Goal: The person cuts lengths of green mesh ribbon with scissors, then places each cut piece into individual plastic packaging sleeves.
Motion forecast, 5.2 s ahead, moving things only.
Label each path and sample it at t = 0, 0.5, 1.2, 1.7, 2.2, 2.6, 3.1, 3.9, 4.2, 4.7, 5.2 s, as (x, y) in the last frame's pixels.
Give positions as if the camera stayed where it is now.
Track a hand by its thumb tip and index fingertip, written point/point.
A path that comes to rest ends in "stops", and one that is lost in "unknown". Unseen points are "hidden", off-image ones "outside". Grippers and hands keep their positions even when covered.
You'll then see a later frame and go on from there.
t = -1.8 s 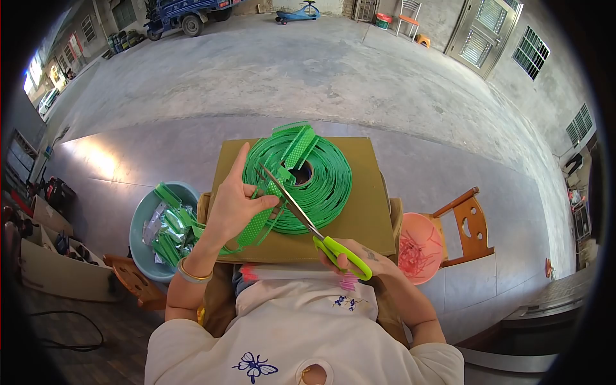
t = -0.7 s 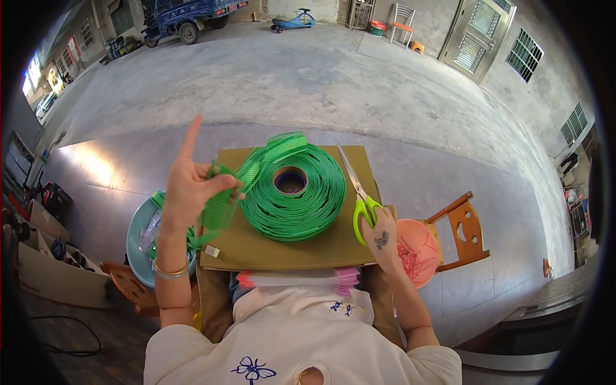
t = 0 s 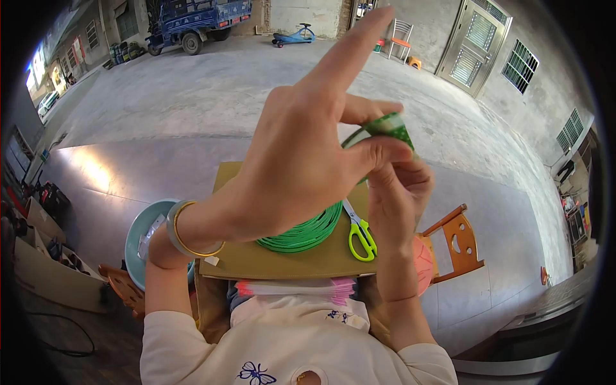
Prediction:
length of green mesh ribbon: (385, 133) (383, 138) (334, 177) (402, 139) (398, 153) (337, 154) (389, 149) (354, 180) (336, 166) (418, 160) (418, 167)
left hand: (405, 160)/(383, 11) (333, 189)/(335, 172) (342, 172)/(350, 165) (347, 161)/(353, 136) (291, 204)/(299, 197) (370, 129)/(367, 120) (320, 190)/(321, 185) (366, 184)/(371, 166) (374, 129)/(365, 122) (296, 219)/(308, 210) (319, 232)/(327, 228)
right hand: (378, 162)/(370, 145) (408, 128)/(402, 129) (336, 161)/(315, 147) (416, 128)/(402, 108) (442, 126)/(432, 112) (402, 139)/(340, 110) (413, 124)/(406, 121) (377, 140)/(351, 132) (378, 145)/(330, 126) (441, 139)/(438, 133) (445, 143)/(439, 136)

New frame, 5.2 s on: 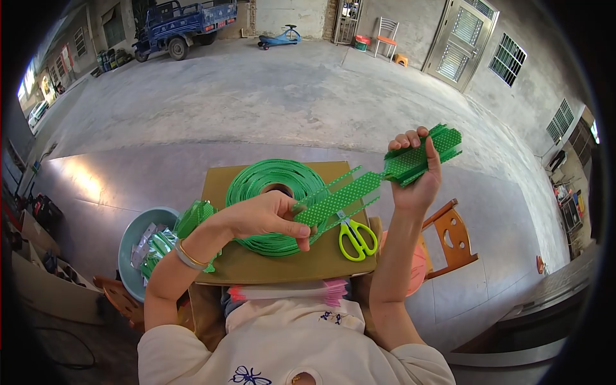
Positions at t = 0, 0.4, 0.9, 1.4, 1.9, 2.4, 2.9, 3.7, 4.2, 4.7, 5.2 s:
length of green mesh ribbon: (404, 166) (409, 169) (328, 212) (322, 208) (320, 204) (305, 190) (309, 221) (329, 198) (343, 181) (344, 184) (301, 202)
left hand: (307, 236)/(315, 231) (281, 230)/(288, 227) (340, 186)/(345, 176) (319, 165)/(317, 164) (314, 169)/(308, 150) (312, 166)/(304, 167) (306, 196)/(321, 169) (304, 232)/(320, 227) (309, 216)/(307, 206) (313, 210)/(316, 208) (287, 195)/(287, 176)
right hand: (431, 140)/(425, 134) (429, 146)/(420, 145) (353, 165)/(315, 171) (323, 197)/(296, 203) (310, 220)/(295, 216) (318, 196)/(323, 164) (307, 218)/(293, 214) (339, 184)/(314, 186) (342, 179)/(324, 173) (342, 187)/(324, 179) (306, 215)/(304, 219)

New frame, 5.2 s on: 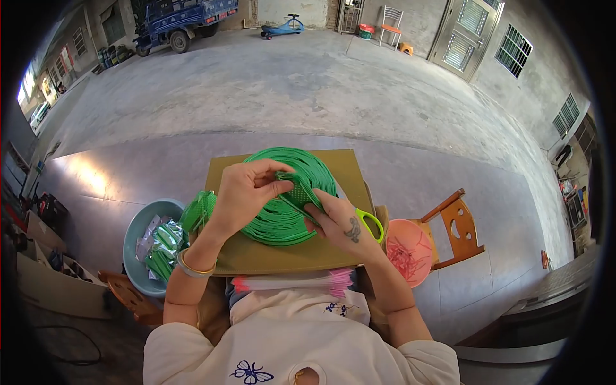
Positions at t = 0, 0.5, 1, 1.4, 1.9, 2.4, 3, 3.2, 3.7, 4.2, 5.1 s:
length of green mesh ribbon: (304, 191) (320, 181) (320, 180) (320, 179) (331, 180) (352, 175) (351, 180) (349, 181) (312, 196) (331, 188) (296, 229)
clear plastic sleeve: hidden hidden hidden hidden hidden (321, 258) (312, 275) (297, 245) (281, 230) (294, 197) (269, 185)
left hand: (290, 183)/(290, 164) (304, 282)/(310, 276) (296, 287)/(298, 284) (306, 282)/(302, 280) (301, 278)/(302, 274) (303, 275)/(303, 270) (308, 276)/(306, 274) (295, 237)/(295, 235) (282, 198)/(281, 167) (275, 212)/(285, 194) (275, 218)/(286, 189)
right hand: (309, 204)/(308, 207) (323, 196)/(316, 201) (322, 192)/(314, 201) (321, 195)/(313, 202) (332, 188)/(322, 195) (352, 180)/(342, 185) (349, 184)/(338, 190) (346, 184)/(334, 188) (313, 198)/(304, 209) (331, 183)/(318, 189) (292, 227)/(284, 237)

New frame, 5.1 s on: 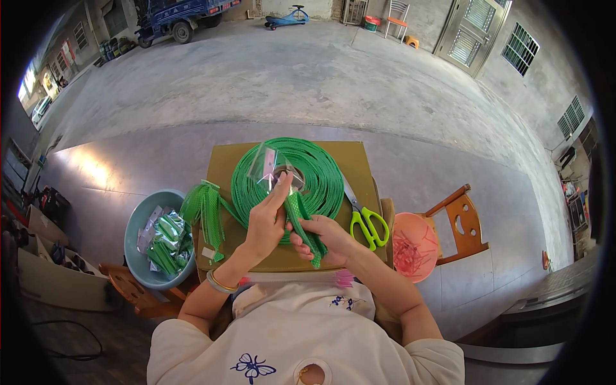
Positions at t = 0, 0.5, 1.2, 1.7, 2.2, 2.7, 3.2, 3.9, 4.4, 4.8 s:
length of green mesh ribbon: (302, 221) (304, 215) (301, 210) (302, 207) (293, 197) (282, 186) (273, 181) (273, 191) (273, 191) (275, 186)
left hand: (281, 210)/(293, 179) (285, 214)/(300, 206) (287, 220)/(301, 212) (292, 221)/(304, 210) (292, 217)/(301, 205) (299, 223)/(309, 208) (292, 222)/(280, 190) (287, 228)/(271, 199) stops
right hand: (298, 219)/(289, 229) (301, 214)/(295, 224) (306, 222)/(295, 232) (309, 217)/(298, 231) (314, 224)/(311, 213) (301, 221)/(298, 201) (291, 235)/(297, 207) (299, 238)/(300, 231) (296, 235)/(298, 229) (336, 218)/(336, 215)

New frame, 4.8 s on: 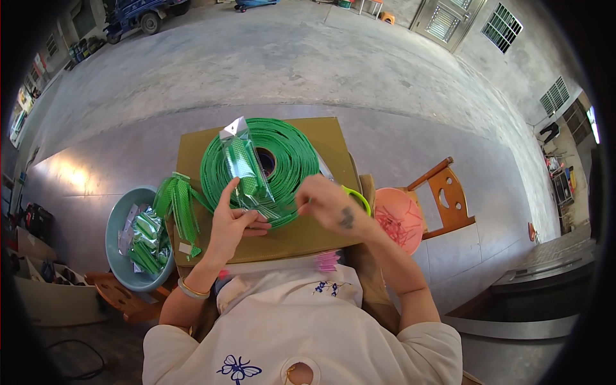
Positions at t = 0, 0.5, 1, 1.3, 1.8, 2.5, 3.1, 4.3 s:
clear plastic sleeve: (244, 166) (245, 177) (246, 176) (244, 173) (245, 175) (247, 175) stops
left hand: (256, 214)/(240, 182) (239, 223)/(230, 198) (249, 232)/(253, 204) (254, 220)/(257, 208) (252, 218)/(256, 208) (253, 220)/(258, 209) stops
right hand: (311, 200)/(311, 197) (391, 217)/(395, 217) (392, 218)/(395, 217) (403, 194)/(407, 203) (392, 205)/(393, 210) (375, 210)/(376, 210) (405, 212)/(402, 208) (411, 198)/(408, 196)

